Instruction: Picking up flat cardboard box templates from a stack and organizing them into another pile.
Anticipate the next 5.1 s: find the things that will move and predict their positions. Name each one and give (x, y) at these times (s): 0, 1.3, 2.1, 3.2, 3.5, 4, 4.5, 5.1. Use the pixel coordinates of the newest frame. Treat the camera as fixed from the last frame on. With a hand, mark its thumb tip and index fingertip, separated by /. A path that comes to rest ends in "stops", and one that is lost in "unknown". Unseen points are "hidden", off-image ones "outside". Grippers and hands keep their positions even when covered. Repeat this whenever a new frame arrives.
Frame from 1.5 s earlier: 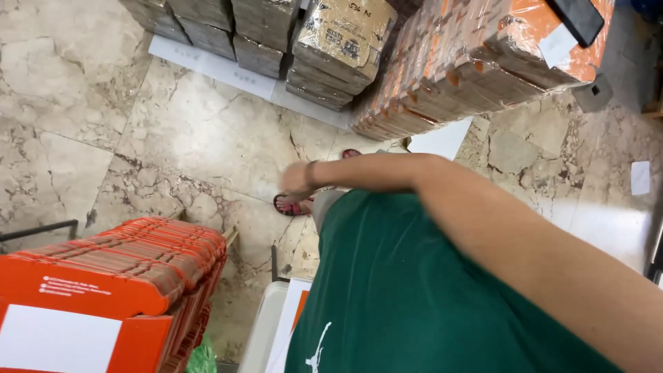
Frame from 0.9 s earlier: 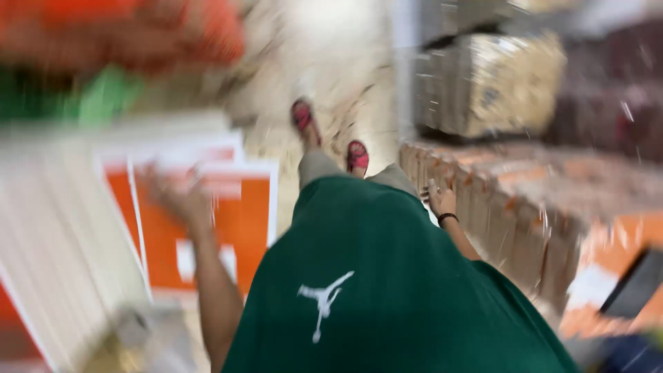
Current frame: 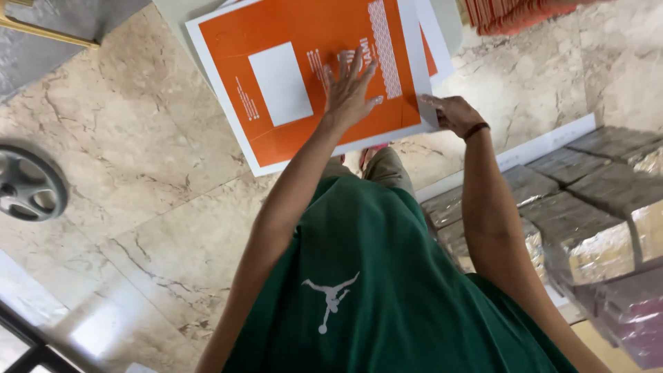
orange printed cardboard sheets with white border: (313, 79) (320, 79) (333, 94) (327, 94) (336, 91) (317, 110) (312, 115) (323, 106)
left hand: (381, 101)/(376, 61) (364, 91)/(356, 55) (276, 182)/(261, 179) (338, 135)/(347, 84) (339, 130)/(348, 85) (287, 146)/(309, 112) (294, 141)/(308, 97) (272, 116)/(311, 95)
right hand: (424, 98)/(429, 111) (437, 98)/(429, 117) (364, 138)/(362, 137) (368, 123)/(363, 125) (367, 130)/(363, 122) (314, 156)/(327, 165) (312, 161)/(312, 164) (306, 171)/(303, 171)

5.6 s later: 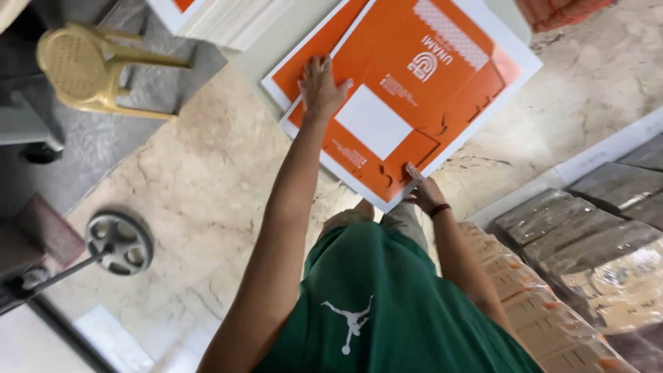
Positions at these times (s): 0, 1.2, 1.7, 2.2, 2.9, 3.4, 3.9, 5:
orange printed cardboard sheets with white border: (406, 95) (382, 115) (382, 111) (391, 103) (379, 117) (376, 116) (389, 103) (405, 106)
left hand: (351, 80)/(326, 54) (431, 187)/(443, 190) (473, 135)/(461, 84) (465, 112)/(466, 62) (435, 129)/(447, 75) (438, 125)/(431, 78) (349, 196)/(344, 194) (406, 129)/(405, 79)

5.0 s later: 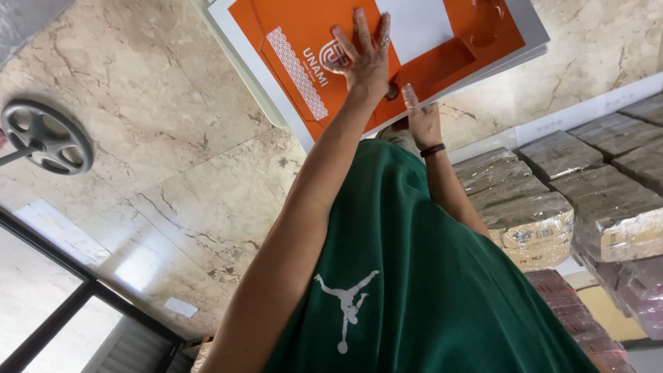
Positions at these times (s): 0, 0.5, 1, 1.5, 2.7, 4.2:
orange printed cardboard sheets with white border: (378, 52) (380, 41) (376, 47) (384, 58) (385, 43) (374, 17)
left hand: (376, 77)/(386, 14) (367, 93)/(421, 75) (358, 89)/(401, 55) (339, 102)/(367, 48) (376, 70)/(390, 10) (309, 102)/(275, 102)
right hand: (407, 87)/(415, 108) (408, 87)/(404, 85) (385, 103)/(383, 116) (368, 120)/(364, 130) (419, 78)/(407, 108) (474, 34)/(514, 8)

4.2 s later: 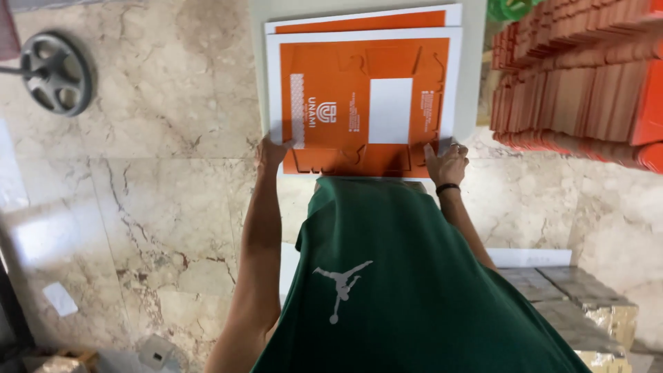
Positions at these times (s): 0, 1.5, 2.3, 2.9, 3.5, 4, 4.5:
orange printed cardboard sheets with white border: (363, 108) (358, 115) (487, 84) (385, 23) outside outside outside
left hand: (294, 142)/(269, 131) (289, 128)/(272, 112) (399, 25)/outside (259, 96)/(231, 91) outside outside outside
right hand: (424, 149)/(454, 145) (430, 135)/(454, 136) (511, 190)/(545, 193) (510, 40)/(533, 41) outside outside unknown

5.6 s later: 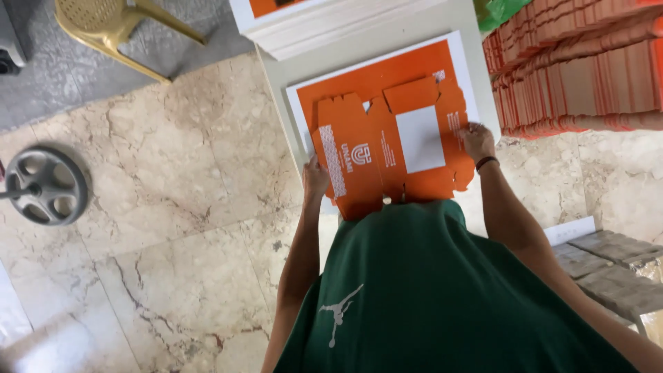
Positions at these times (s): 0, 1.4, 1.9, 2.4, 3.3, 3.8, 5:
orange die-cut box templates: (392, 148) outside outside stops
orange printed cardboard sheets with white border: (381, 104) (381, 104) (381, 104) (402, 119) (398, 115) (396, 118) (388, 125)
left hand: (326, 168)/(321, 154) (616, 8)/outside (588, 15)/outside (344, 113)/(325, 90) (317, 92)/(305, 73) (312, 83)/(314, 81) (328, 184)/(314, 173)

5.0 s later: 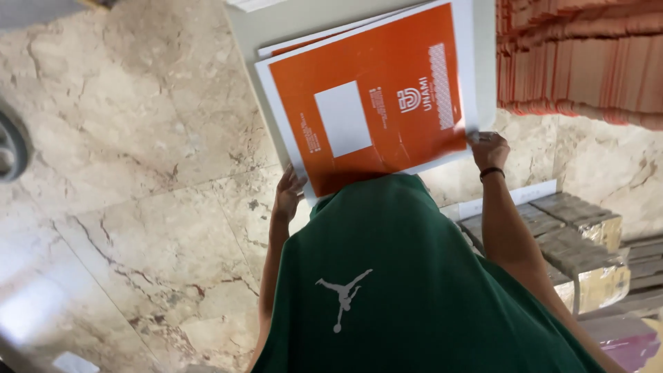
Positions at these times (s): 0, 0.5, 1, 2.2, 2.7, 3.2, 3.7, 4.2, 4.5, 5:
orange printed cardboard sheets with white border: (373, 104) (383, 117) (394, 124) (386, 118) (380, 119) (387, 116) (398, 113) (383, 114) stops
left hand: (307, 177)/(291, 160) (320, 189)/(295, 172) (327, 191)/(296, 175) (425, 130)/(431, 90) (474, 118)/(461, 97) (475, 109)/(460, 93) (480, 107)/(464, 92) (473, 107)/(460, 91) (431, 102)/(442, 59) (423, 115)/(440, 68)
right hand: (471, 135)/(477, 134) (477, 151)/(480, 152) (482, 148)/(474, 154) (475, 104)/(478, 108) outside unknown

